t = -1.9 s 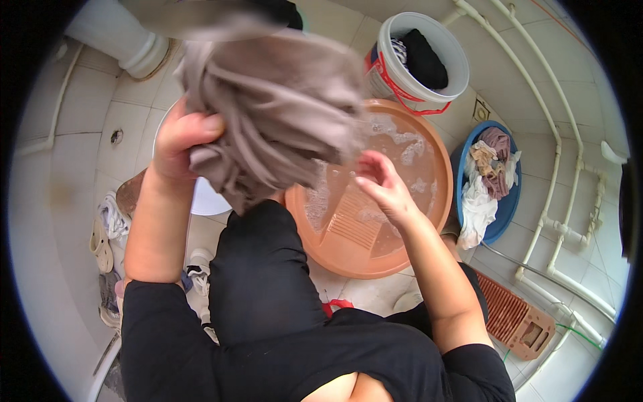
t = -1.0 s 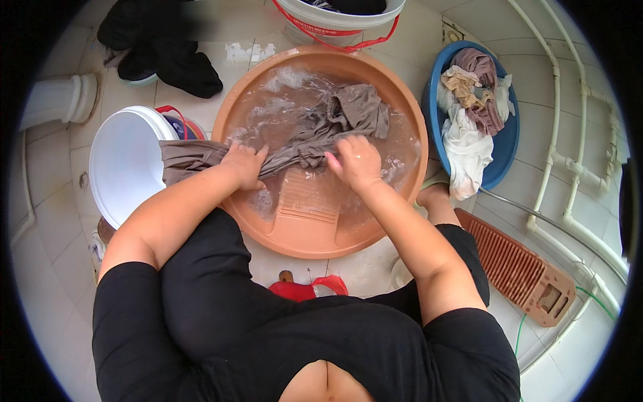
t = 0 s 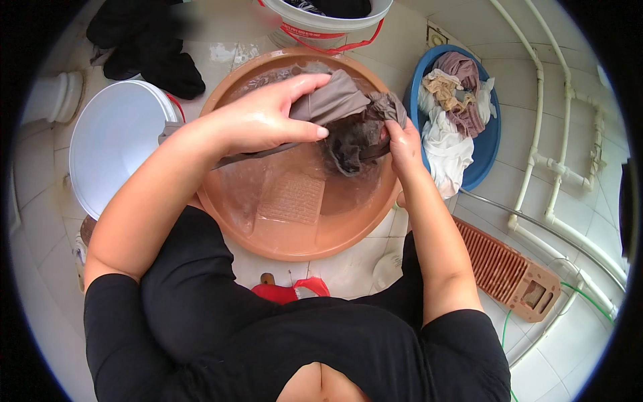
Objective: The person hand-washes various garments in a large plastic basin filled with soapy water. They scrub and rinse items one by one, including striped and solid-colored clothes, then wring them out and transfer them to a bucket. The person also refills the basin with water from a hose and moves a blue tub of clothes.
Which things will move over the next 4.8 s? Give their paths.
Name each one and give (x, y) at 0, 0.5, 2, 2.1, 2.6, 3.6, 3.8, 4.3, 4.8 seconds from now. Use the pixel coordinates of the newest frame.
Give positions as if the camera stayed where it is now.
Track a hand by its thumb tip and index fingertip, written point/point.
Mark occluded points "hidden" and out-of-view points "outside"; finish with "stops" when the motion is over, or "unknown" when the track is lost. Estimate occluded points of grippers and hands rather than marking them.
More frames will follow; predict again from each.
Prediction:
gray-brown garment: (347, 116) (266, 162) (323, 145) (350, 130) (323, 102) (282, 147) (277, 134) (289, 133) (309, 147)
left hand: (319, 134)/(328, 83) (291, 218)/(319, 191) (279, 163)/(283, 111) (291, 152)/(292, 96) (272, 90)/(288, 100) (276, 103)/(277, 97) (290, 99)/(291, 101) (273, 150)/(282, 122) (293, 153)/(307, 142)
right hand: (386, 120)/(384, 121) (237, 120)/(234, 147) (367, 129)/(342, 133) (416, 119)/(359, 106) (444, 116)/(424, 103) (316, 126)/(325, 113) (297, 139)/(306, 111) (318, 166)/(330, 136) (306, 166)/(323, 106)

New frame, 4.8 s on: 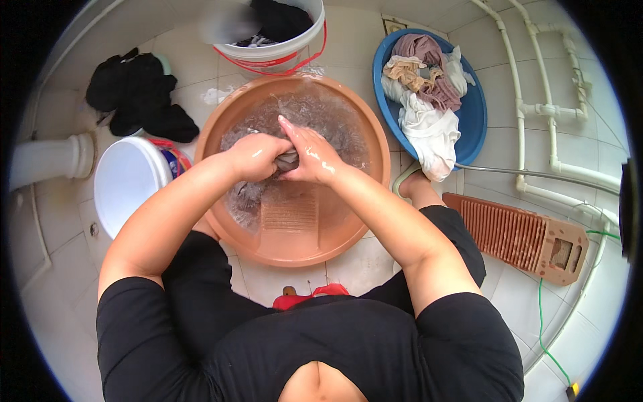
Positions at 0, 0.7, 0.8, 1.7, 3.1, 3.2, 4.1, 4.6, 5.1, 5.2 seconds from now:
gray-brown garment: (284, 156) outside (278, 251) (324, 121) (349, 155) (352, 169) (325, 278) outside (375, 284) (380, 284)
left hand: (272, 164)/(283, 152) (215, 196)/(222, 160) (233, 186)/(240, 149) (289, 145)/(280, 124) (293, 155)/(284, 131) (303, 157)/(293, 131) (293, 226)/(293, 157) (319, 158)/(318, 123) (395, 294)/(412, 233) (390, 295)/(406, 245)
right hand: (287, 173)/(286, 118) (429, 85)/(411, 40) (372, 112)/(365, 82) (332, 177)/(333, 171) (345, 179)/(338, 153) (339, 186)/(334, 165) (403, 212)/(397, 174) unknown

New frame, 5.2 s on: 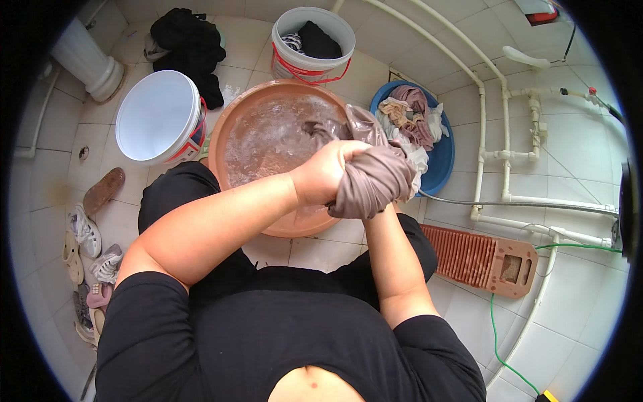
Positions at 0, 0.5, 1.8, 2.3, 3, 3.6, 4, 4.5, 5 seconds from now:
gray-brown garment: (370, 169) (347, 125) (350, 148) (346, 23) (318, 36) stops
orange wash basin: (285, 159) (285, 159) (285, 159) (285, 159) (289, 159) (288, 158) (297, 148) (304, 143) (298, 171)
left hand: (375, 182)/(385, 155) (323, 85)/(343, 88) (307, 126)/(293, 108) (294, 120)/(278, 99) (271, 123)/(259, 101) (255, 115)/(242, 92) (254, 121)/(239, 100) (267, 105)/(261, 112) (301, 120)/(288, 123)
right hand: (336, 147)/(341, 130) (407, 118)/(367, 98) (368, 138)/(347, 125) (378, 34)/(367, 32) (300, 229)/(294, 207) (300, 220)/(296, 212) (316, 197)/(313, 191) (345, 189)/(340, 183) (331, 232)/(327, 216)

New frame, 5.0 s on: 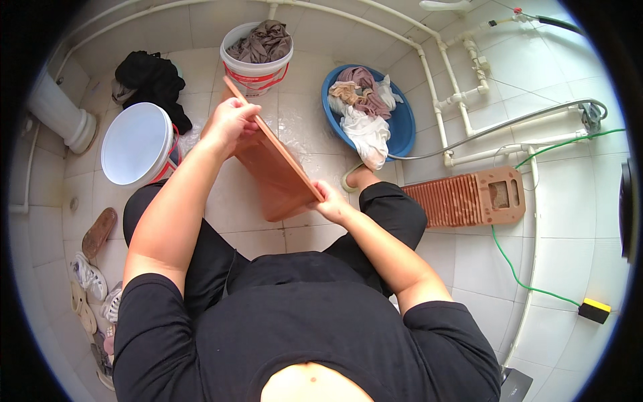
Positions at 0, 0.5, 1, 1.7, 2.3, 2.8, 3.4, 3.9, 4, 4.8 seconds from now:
orange wash basin: (269, 156) (261, 147) (274, 136) (276, 159) (267, 165) stops
empty white bucket with blue and red label: (140, 144) (140, 144) (140, 144) (140, 144) (140, 144) (137, 153) (146, 104) (175, 95) (169, 99) (61, 141)
flexible metal hose: (492, 129) (492, 129) (492, 129) (471, 134) (442, 159) (456, 173) (357, 103) (405, 140) (400, 128) (388, 135)
left hand: (259, 105)/(249, 111) (309, 133)/(309, 135) (233, 80)/(234, 89) (215, 178)/(213, 184) (111, 155)/(103, 172) (127, 187)/(130, 189) (129, 143)/(117, 144) (157, 116)/(142, 111) (157, 114)/(142, 109) (101, 151)/(84, 146)
right hand: (313, 203)/(305, 189) (311, 169)/(305, 168) (325, 143)/(320, 139) (382, 153)/(385, 149) (387, 167)/(389, 166) (406, 139)/(403, 143) (280, 106)/(275, 96) (283, 110)/(273, 103) (281, 111)/(271, 104) (274, 116)/(269, 111)

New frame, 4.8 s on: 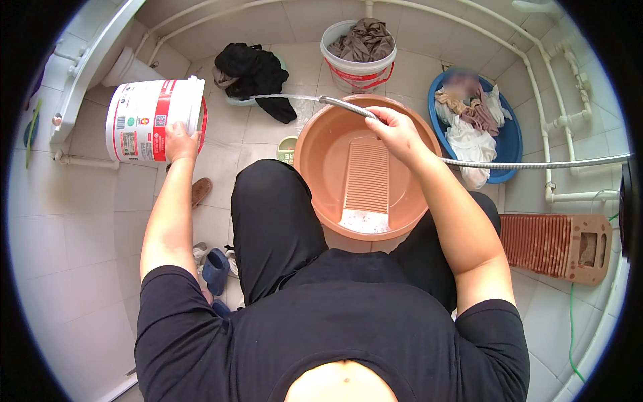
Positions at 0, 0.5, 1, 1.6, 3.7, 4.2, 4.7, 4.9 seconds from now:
orange wash basin: (367, 168) (367, 168) (367, 168) (365, 168) (520, 138) (547, 161) (552, 148) (546, 137)
empty white bucket with blue and red label: (156, 121) (213, 145) (217, 149) (228, 145) stops
flexible metal hose: (467, 164) (507, 174) (538, 202) (513, 173) (619, 162) hidden hidden hidden
blue tub of clothes: (475, 126) (475, 126) (475, 126) (475, 126) hidden (449, 104) (445, 124) (433, 130)
left hand: (198, 132)/(181, 126) (193, 165)/(195, 165) (202, 165)/(202, 170) (298, 176)/(294, 184) (411, 154)/(408, 156) (432, 135)/(427, 136) (405, 140)/(402, 141) (378, 144)/(375, 145)
right hand: (368, 122)/(364, 115) (428, 119)/(427, 118) (508, 137)/(505, 142) (436, 163)/(432, 155) (570, 181)/(573, 165) (578, 180)/(584, 171) (571, 163)/(581, 152) (564, 156)/(572, 146)

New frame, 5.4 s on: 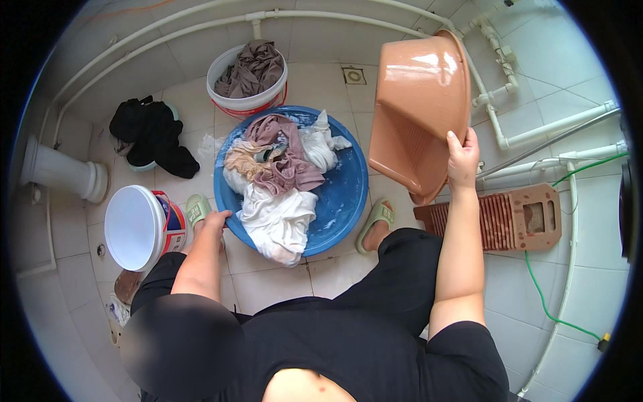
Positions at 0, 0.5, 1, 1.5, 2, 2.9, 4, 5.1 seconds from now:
orange wash basin: (420, 114) (394, 133) (395, 139) (383, 134) (382, 137) (382, 137) (382, 144) (384, 143)
flexible metal hose: (527, 154) (507, 150) (474, 161) (457, 187) (441, 167) (447, 173) (475, 188) (469, 144)
blue tub of clothes: (291, 181) (278, 186) (278, 186) (278, 186) (278, 186) (276, 196) (299, 177) (299, 177)
left hand: (231, 212)/(227, 215) (199, 202)/(198, 203) (252, 216)/(249, 217) (277, 215)/(271, 210) (276, 212)/(264, 203) (205, 178)/(194, 172) (266, 194)/(268, 181) (303, 211)/(303, 194)
right hand: (450, 132)/(451, 123) (424, 141)/(424, 137) (389, 184)/(390, 175) (378, 177)/(378, 167) (365, 182)/(369, 173) (374, 187)/(374, 179) (415, 168)/(417, 164) (412, 170)/(410, 170)

